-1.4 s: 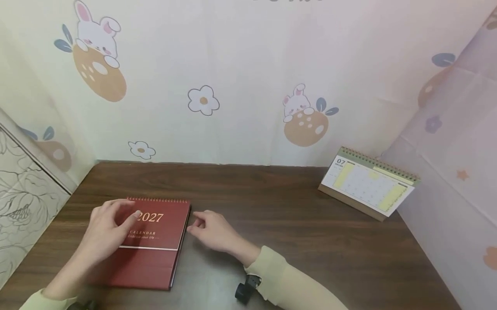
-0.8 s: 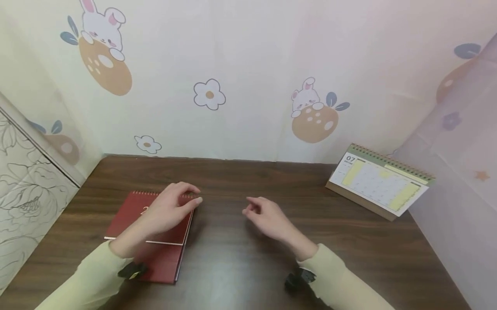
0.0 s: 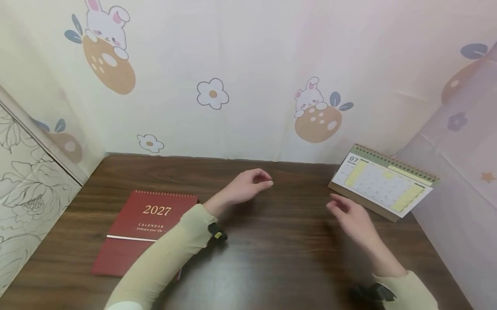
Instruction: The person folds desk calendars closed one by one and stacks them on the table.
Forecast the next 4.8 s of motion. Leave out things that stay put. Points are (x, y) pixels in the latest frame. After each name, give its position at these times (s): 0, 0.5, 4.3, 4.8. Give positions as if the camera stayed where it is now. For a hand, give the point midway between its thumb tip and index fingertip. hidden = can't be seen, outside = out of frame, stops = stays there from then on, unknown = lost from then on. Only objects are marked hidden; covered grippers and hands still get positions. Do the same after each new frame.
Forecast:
left hand: (279, 182) (322, 169) (372, 154) (367, 152)
right hand: (339, 200) (411, 202) (459, 173) (458, 179)

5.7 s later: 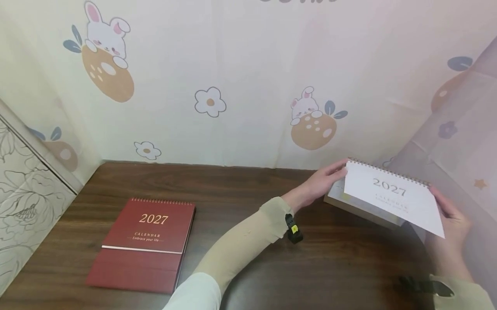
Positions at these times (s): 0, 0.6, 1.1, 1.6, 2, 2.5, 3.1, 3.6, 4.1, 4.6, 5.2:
white spiral desk calendar with brown base: (380, 193) (377, 192) (377, 194) (376, 193) (376, 193) (375, 193) (348, 196) (321, 199) (290, 205) (266, 213) (256, 219)
left hand: (356, 164) (351, 174) (351, 175) (350, 176) (349, 177) (347, 177) (319, 182) (291, 188) (259, 197) (234, 210) (224, 218)
right hand: (440, 194) (442, 196) (431, 196) (427, 197) (427, 198) (428, 196) (400, 195) (371, 194) (338, 198) (314, 206) (303, 214)

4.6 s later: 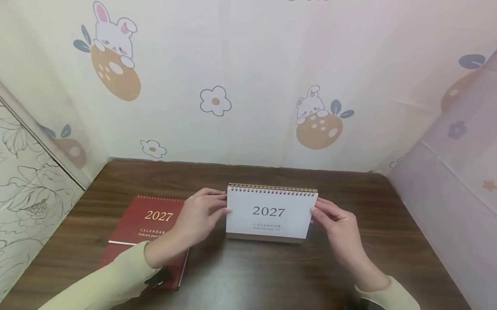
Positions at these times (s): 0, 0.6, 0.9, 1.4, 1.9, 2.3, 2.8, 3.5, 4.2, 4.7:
white spiral desk calendar with brown base: (269, 213) (259, 218) (260, 219) (259, 219) (260, 218) (259, 218) (258, 220) (256, 223) (254, 233) (254, 238)
left hand: (238, 209) (228, 216) (227, 218) (225, 227) (226, 226) (223, 227) (225, 223) (226, 212) (227, 219) (230, 224)
right hand: (319, 207) (307, 214) (307, 218) (304, 232) (305, 231) (306, 230) (307, 230) (302, 217) (298, 226) (295, 229)

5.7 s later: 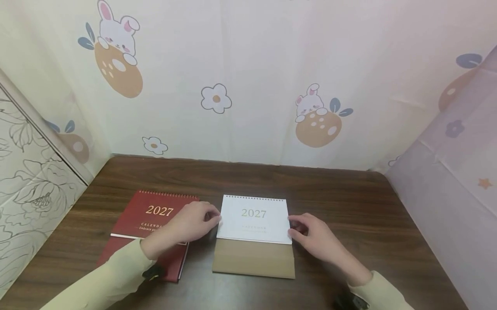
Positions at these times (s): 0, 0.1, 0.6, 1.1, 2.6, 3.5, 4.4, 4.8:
left hand: (228, 221) (229, 222) (243, 240) (248, 257) (247, 260) (225, 230) stops
right hand: (296, 227) (294, 228) (285, 244) (280, 257) (279, 260) (299, 237) (298, 244) (299, 243)

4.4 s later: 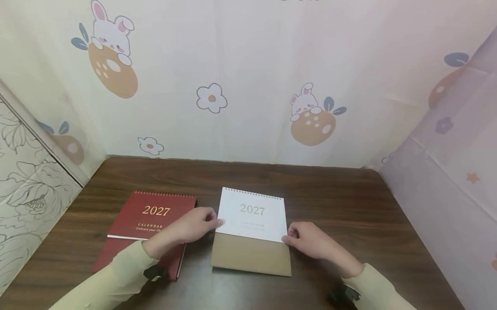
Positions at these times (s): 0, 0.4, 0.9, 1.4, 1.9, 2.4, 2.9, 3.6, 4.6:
white spiral desk calendar with brown base: (252, 230) (253, 230) (251, 227) (245, 229) (232, 228) (214, 227) (196, 232) (182, 231) hidden
left hand: (225, 226) (224, 226) (223, 226) (215, 223) (204, 215) (188, 216) (171, 218) (157, 218) unknown
right hand: (295, 241) (296, 240) (293, 232) (288, 225) (275, 227) (257, 227) (239, 229) (221, 235) unknown

